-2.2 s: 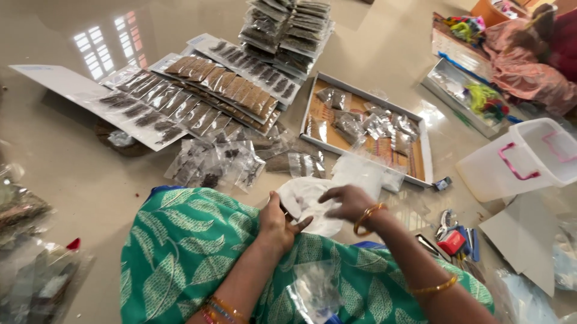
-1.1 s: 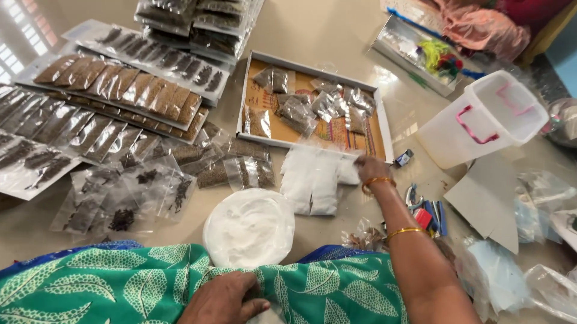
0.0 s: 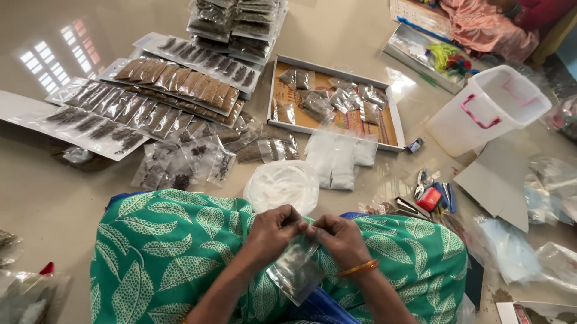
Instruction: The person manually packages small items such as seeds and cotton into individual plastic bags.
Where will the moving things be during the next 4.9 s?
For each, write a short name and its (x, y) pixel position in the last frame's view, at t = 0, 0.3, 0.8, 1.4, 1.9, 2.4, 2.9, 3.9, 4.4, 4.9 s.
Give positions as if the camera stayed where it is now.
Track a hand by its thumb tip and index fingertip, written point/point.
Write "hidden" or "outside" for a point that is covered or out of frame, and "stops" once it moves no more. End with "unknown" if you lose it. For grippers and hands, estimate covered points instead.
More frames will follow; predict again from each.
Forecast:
small clear bag for white powder: (298, 248) (299, 239) (302, 250) (303, 243) (300, 235) (311, 238) (252, 192) (254, 189) (263, 182) (275, 189)
left hand: (305, 224)/(303, 228) (302, 214)/(293, 225) (310, 235)/(299, 228) (309, 239)/(286, 229) (288, 228)/(282, 228) (311, 237)/(306, 232) (239, 175)/(247, 180) (235, 163)/(248, 182) (249, 166)/(256, 179) (257, 170)/(274, 176)
right hand: (312, 230)/(309, 232) (315, 220)/(310, 229) (311, 234)/(314, 236) (316, 232)/(316, 228) (313, 232)/(313, 223) (302, 263)/(309, 250) (295, 178)/(294, 175) (289, 160)/(287, 164) (276, 179)/(274, 173) (301, 168)/(274, 182)

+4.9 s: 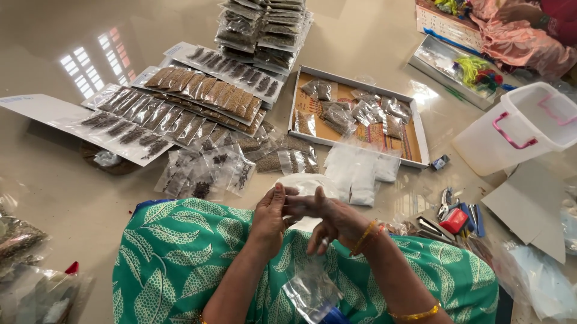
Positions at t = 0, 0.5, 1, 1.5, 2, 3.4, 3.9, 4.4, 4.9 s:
small clear bag for white powder: (293, 207) (291, 210) (274, 209) (282, 208) (296, 204) (352, 187) (382, 167) stops
left hand: (275, 185)/(292, 192) (282, 185)/(294, 191) (253, 188)/(266, 193) (265, 190)/(279, 197) (274, 191)/(293, 195) (299, 209)/(306, 224) (305, 265)/(303, 240) (311, 217)/(306, 226) (309, 221)/(297, 231)
right hand: (322, 189)/(292, 199) (288, 225)/(289, 203) (286, 215)/(285, 207) (314, 188)/(312, 182) (304, 191)/(298, 186) (362, 186)/(354, 181) (393, 170)/(389, 168) (379, 161)/(377, 159) (337, 219)/(329, 213)

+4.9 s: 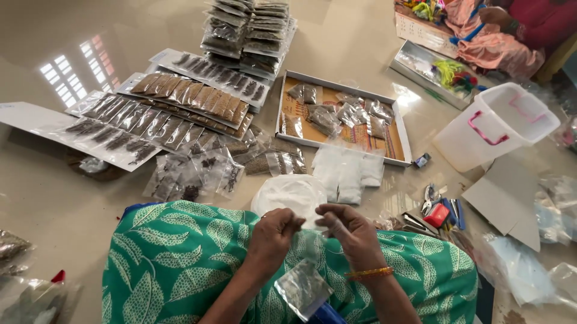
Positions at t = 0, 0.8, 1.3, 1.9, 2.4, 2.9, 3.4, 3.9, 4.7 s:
small clear bag for white powder: (307, 238) (316, 251) (316, 247) (315, 254) (315, 257) (315, 254) (313, 249) (310, 241) (294, 215)
left hand: (302, 218)/(291, 229) (316, 235)/(304, 237) (311, 236)/(306, 233) (310, 231)/(309, 230) (319, 250)/(318, 230) (319, 246)/(317, 233) (307, 239)/(308, 234) (300, 235)/(295, 234) (297, 200)/(291, 198)
right hand: (329, 216)/(321, 210) (322, 233)/(328, 231) (324, 231)/(330, 230) (324, 235)/(323, 235) (323, 237)/(328, 240) (320, 239)/(328, 234) (317, 240)/(322, 236) (324, 237)/(320, 229) (286, 252)/(297, 218)

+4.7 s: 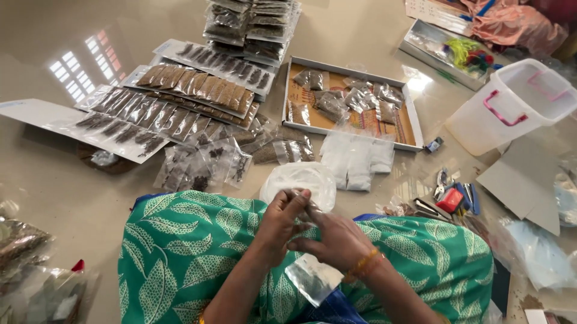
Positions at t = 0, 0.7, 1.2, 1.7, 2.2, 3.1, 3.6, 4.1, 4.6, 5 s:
small clear bag for white powder: (301, 205) (260, 191) (275, 197) (292, 189) (288, 190) (282, 190) (336, 173) (374, 160) (378, 158) (373, 154)
small clear bag for white powder: hidden hidden hidden hidden hidden hidden hidden hidden (315, 244) (305, 217)
left hand: (303, 191)/(297, 189) (239, 176)/(253, 180) (257, 181)/(272, 185) (271, 178)/(289, 182) (268, 176)/(288, 180) (262, 180)/(279, 176) (294, 199)/(300, 211) (304, 258)/(293, 236) (310, 245)/(310, 244) (293, 191)/(291, 205)
right hand: (294, 243)/(304, 208) (284, 201)/(285, 187) (305, 177)/(303, 171) (301, 177)/(296, 168) (305, 162)/(301, 166) (312, 165)/(312, 163) (342, 168)/(335, 166) (385, 161)/(385, 159) (372, 173)/(376, 174) (361, 142)/(360, 145)

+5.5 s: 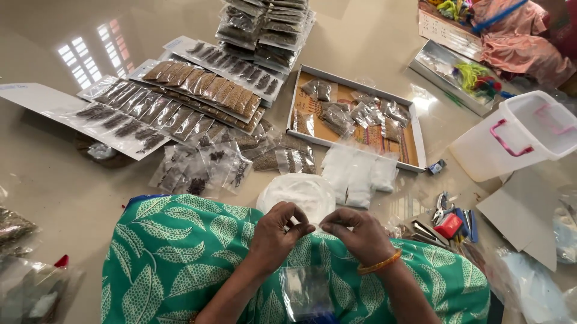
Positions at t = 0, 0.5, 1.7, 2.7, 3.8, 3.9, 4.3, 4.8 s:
small clear bag for white powder: (311, 247) (315, 252) (261, 196) (275, 202) (288, 202) (285, 202) (283, 200) (295, 203)
left hand: (315, 228)/(301, 227) (310, 235)/(307, 232) (252, 180)/(258, 184) (259, 182)/(271, 192) (267, 191)/(286, 192) (265, 192)/(283, 193) (263, 189)/(283, 191) (281, 187)/(299, 189)
right hand: (327, 227)/(323, 224) (325, 231)/(330, 230) (307, 190)/(302, 182) (300, 201)/(298, 198) (323, 183)/(320, 176) (311, 204)/(311, 196) (318, 192)/(316, 186) (310, 188)/(306, 189)

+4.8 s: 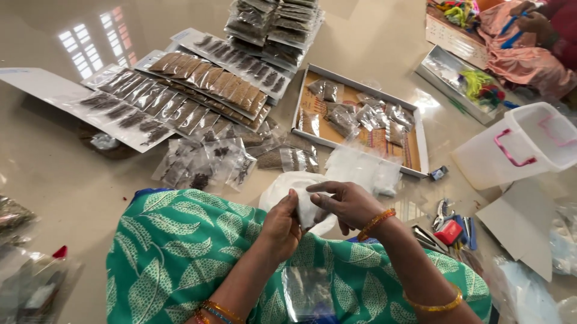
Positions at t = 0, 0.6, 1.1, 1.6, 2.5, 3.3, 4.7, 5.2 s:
small clear bag for white powder: (307, 210) (389, 177) (383, 178) (386, 182) (397, 183) stops
small clear bag for white powder: hidden hidden (315, 264) (321, 249) (322, 266) (323, 262) (319, 244) (270, 198)
left hand: (288, 191)/(305, 193) (323, 255)/(308, 255) (314, 279)/(313, 254) (324, 231)/(320, 235) (331, 249)/(322, 243) (318, 249)/(313, 243) (316, 246)/(313, 240) (266, 180)/(271, 186)
right hand: (319, 194)/(314, 194) (404, 189)/(401, 187) (390, 185)/(395, 183) (391, 184)/(390, 183) (335, 247)/(342, 246) (335, 249)/(335, 243) (307, 263)/(313, 252) (314, 190)/(309, 186)

